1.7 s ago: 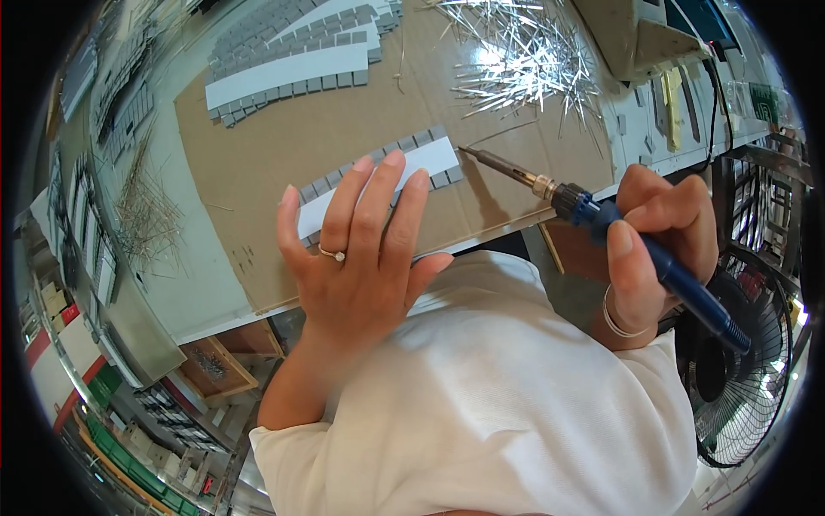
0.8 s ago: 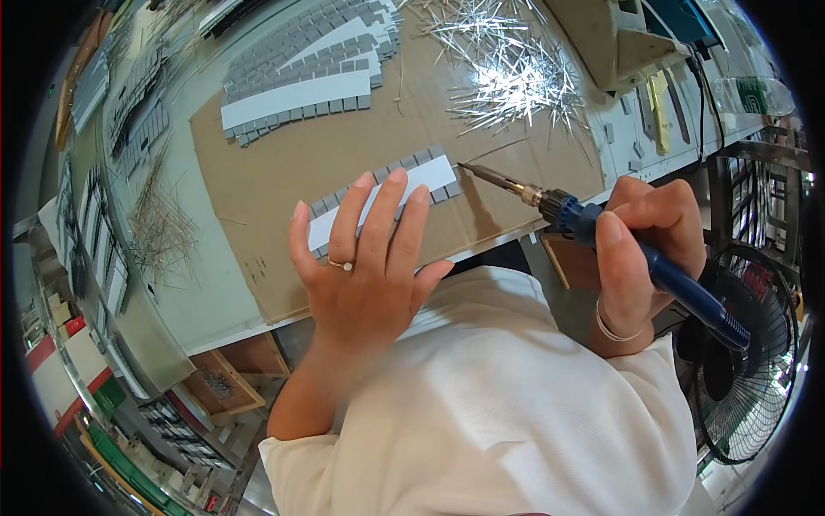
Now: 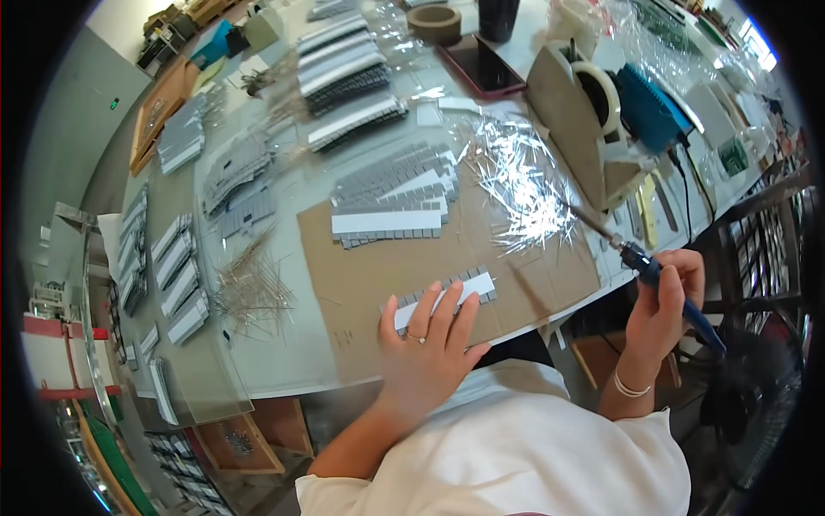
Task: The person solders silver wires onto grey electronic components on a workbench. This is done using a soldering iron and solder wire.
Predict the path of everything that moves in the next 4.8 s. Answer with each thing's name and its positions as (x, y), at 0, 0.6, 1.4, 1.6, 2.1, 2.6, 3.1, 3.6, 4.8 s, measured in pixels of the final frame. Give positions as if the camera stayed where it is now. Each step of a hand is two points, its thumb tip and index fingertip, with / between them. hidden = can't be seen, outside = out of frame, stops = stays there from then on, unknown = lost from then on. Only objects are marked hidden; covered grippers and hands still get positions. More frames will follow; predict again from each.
blue soldering iron: (647, 267) (624, 189) (672, 187) (633, 231) (601, 231) (584, 263) (563, 278) (540, 308) (446, 348)
thin silver wire: hidden hidden hidden hidden hidden (330, 310) (343, 329) (346, 326) (349, 327)
left hand: (477, 346)/(468, 301) outside outside (327, 342)/(320, 322) (379, 355)/(347, 314) (397, 376)/(362, 327) (403, 373)/(367, 327) (406, 373)/(368, 323) (400, 365)/(364, 324)
right hand: (669, 268)/(666, 263) (645, 185)/(632, 174) (700, 202)/(677, 182) (664, 247)/(640, 210) (624, 253)/(609, 209) (586, 291)/(606, 258) (562, 303)/(585, 265) (547, 319)/(569, 283) (440, 368)/(473, 340)

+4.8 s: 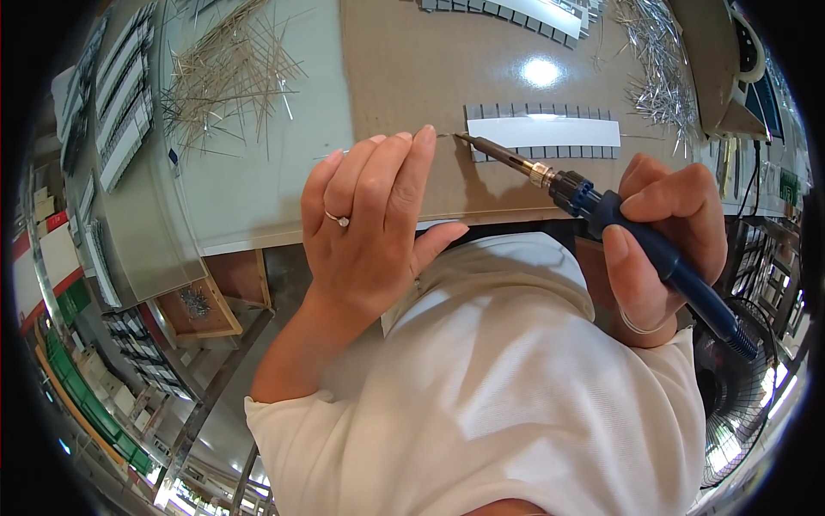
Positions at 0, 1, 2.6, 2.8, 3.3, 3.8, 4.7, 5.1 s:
blue soldering iron: (603, 212) (656, 203) (601, 215) (593, 222) (727, 190) (674, 163) (614, 192) (624, 196)
thin silver wire: (393, 141) (374, 148) (387, 138) (387, 138) (390, 135) (387, 141) (392, 136) (392, 136)
left hand: (462, 216)/(421, 139) (463, 223)/(417, 141) (474, 221)/(433, 137) (478, 219)/(436, 137) (477, 207)/(436, 131) (481, 208)/(434, 138) stops
right hand: (603, 242)/(636, 212) (675, 231)/(690, 207) (601, 235)/(636, 215) (591, 245)/(625, 223) (754, 219)/(746, 193) (696, 151)/(687, 160) (637, 209)/(657, 184) (644, 217)/(667, 189)

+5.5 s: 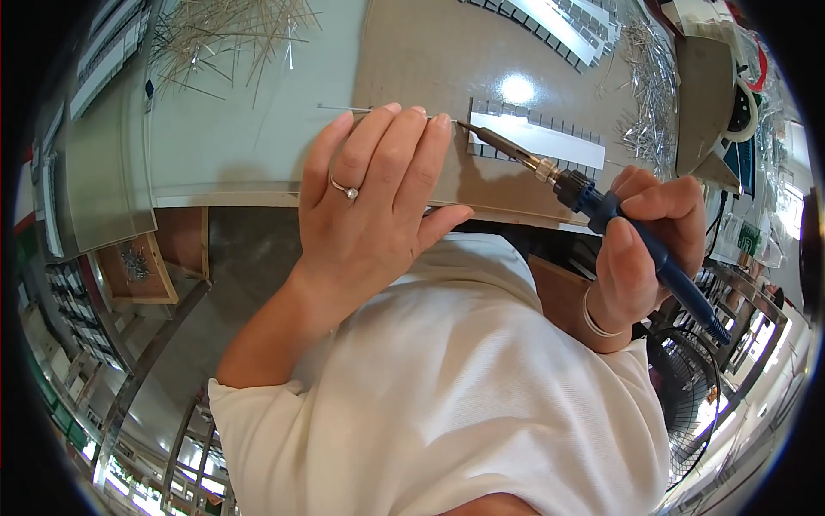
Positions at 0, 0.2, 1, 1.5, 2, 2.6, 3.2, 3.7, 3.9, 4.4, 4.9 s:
blue soldering iron: (601, 209) (598, 209) (624, 182) (669, 170) (617, 209) (605, 208) (600, 204) (598, 207) (591, 215) (598, 204) (598, 208)
thin silver wire: (387, 111) (388, 112) (389, 112) (384, 131) (391, 116) stops
left hand: (462, 198)/(434, 127) (464, 200)/(433, 126) (456, 189)/(432, 114) (431, 200)/(420, 128) (433, 203)/(430, 123) (446, 205)/(432, 120) (448, 205)/(434, 123) (423, 202)/(376, 103) (341, 182)/(280, 109) (419, 171)/(415, 121) (425, 168)/(417, 119)
right hand: (613, 227)/(638, 209) (616, 232)/(637, 214) (655, 180)/(655, 187) (684, 156)/(680, 163) (635, 214)/(654, 211) (620, 219)/(647, 213) (611, 213)/(638, 207) (607, 220)/(636, 214) (596, 230)/(629, 223) (620, 221)/(640, 212) (607, 224)/(637, 213)

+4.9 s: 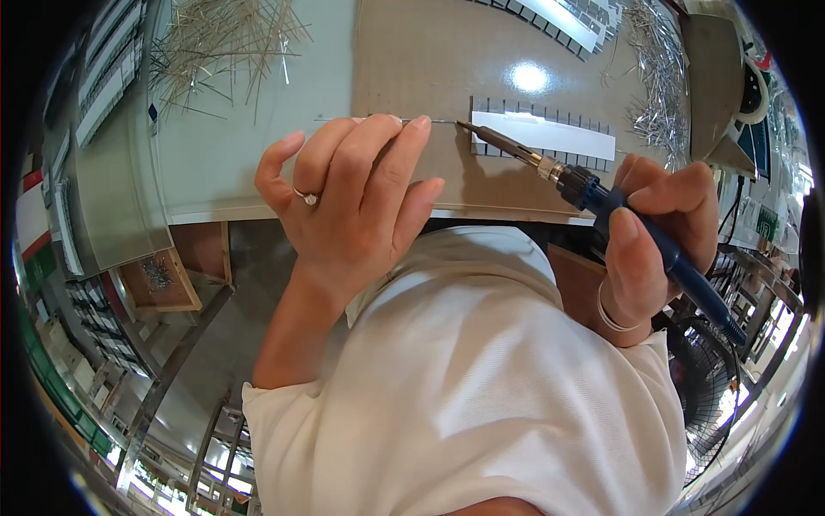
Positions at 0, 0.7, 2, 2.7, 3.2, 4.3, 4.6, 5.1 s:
blue soldering iron: (605, 205) (671, 176) (703, 204) (711, 216) (728, 228) (732, 232) (711, 207) (666, 168)
grey cell strip with white backing: (544, 133) (544, 133) (532, 148) (515, 198) hidden outside outside hidden
grey cell strip with white backing: (536, 8) (536, 8) (536, 8) (536, 8) (536, 8) (536, 8) (561, 2) (547, 127)
left hand: (428, 172)/(416, 124) (348, 189)/(321, 174) (493, 220)/(533, 168) (499, 221)/(519, 218) unknown
right hand: (614, 223)/(647, 209) (696, 174)/(692, 180) (711, 204)/(705, 222) (726, 212)/(711, 227) (737, 244)/(728, 230) (741, 253)/(734, 226) (692, 221)/(700, 206) (631, 190)/(654, 166)

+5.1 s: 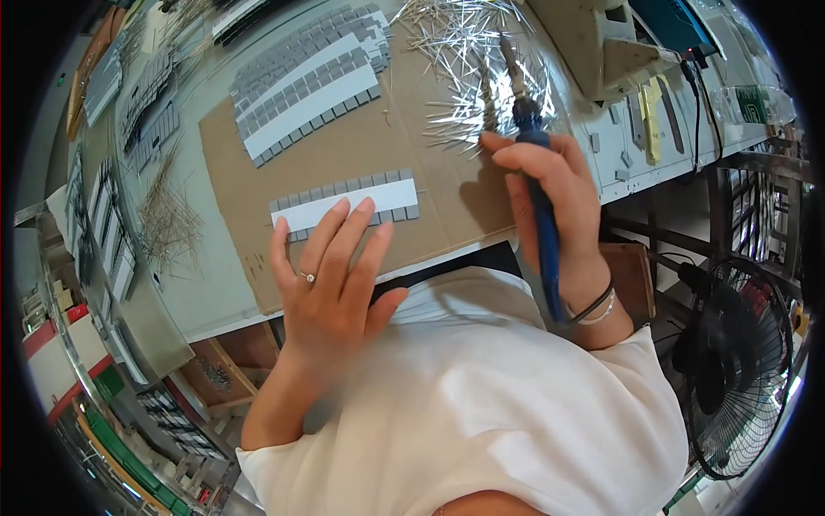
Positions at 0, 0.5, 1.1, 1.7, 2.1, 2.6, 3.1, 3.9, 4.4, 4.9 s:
blue soldering iron: (532, 139) (549, 151) (622, 219) (588, 218) (583, 215) (564, 220) (560, 213) (581, 185) (530, 206) (502, 208)
grey cell strip with white backing: (344, 205) (359, 205) (368, 198) stops
left hand: (400, 280)/(379, 226) (408, 263)/(389, 208) (421, 261)/(397, 203) (419, 262)/(389, 198) (416, 259)/(387, 194) (420, 257)/(390, 195) (414, 265)/(392, 221) (248, 263)/(227, 238) (236, 257)/(219, 228) (304, 301)/(282, 267)
right hand: (511, 187)/(500, 154) (512, 185)/(515, 154) (641, 234)/(651, 186) (598, 239)/(625, 210) (592, 240)/(620, 210) (568, 247)/(601, 217) (569, 233)/(603, 207) (612, 197)/(621, 173) (554, 219)/(575, 188) (525, 228)/(545, 192)

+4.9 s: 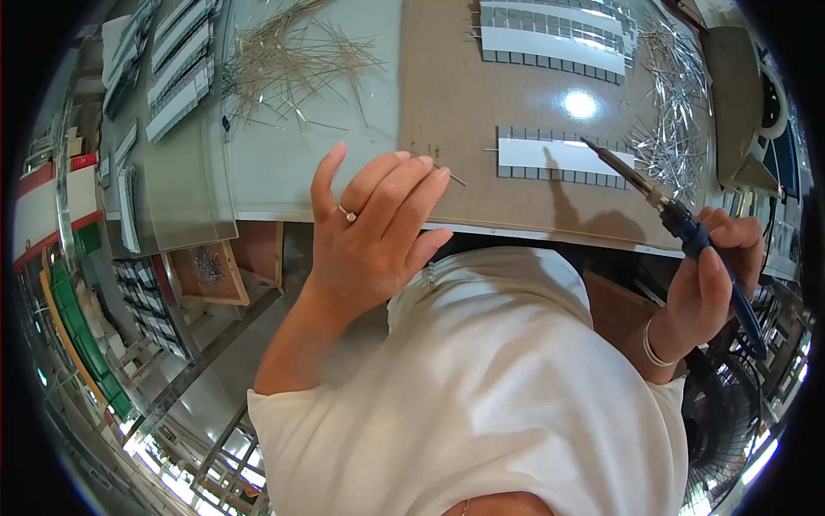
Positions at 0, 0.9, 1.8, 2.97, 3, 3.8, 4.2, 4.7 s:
blue soldering iron: (692, 235) (635, 249) (650, 224) (703, 190) (703, 188) (685, 205) (703, 202) (683, 191)
grey cell strip with white backing: (566, 156) (566, 156) (566, 156) (554, 172) (550, 177) outside outside hidden
grey cell strip with white backing: (553, 48) (553, 48) (553, 48) (553, 48) (553, 48) (553, 48) (555, 46) (538, 149)
left hand: (445, 226)/(441, 178) (477, 222)/(462, 154) (481, 224)/(466, 157) (539, 241)/(525, 178) (533, 239)/(522, 182) outside (535, 91)/(561, 57) (537, 234)/(550, 180)
right hand: (711, 256)/(716, 239) (640, 273)/(668, 251) (666, 254)/(684, 225) (671, 189)/(688, 178) (670, 188)/(686, 176) (660, 211)/(672, 194) (675, 204)/(687, 194) (652, 211)/(669, 192)

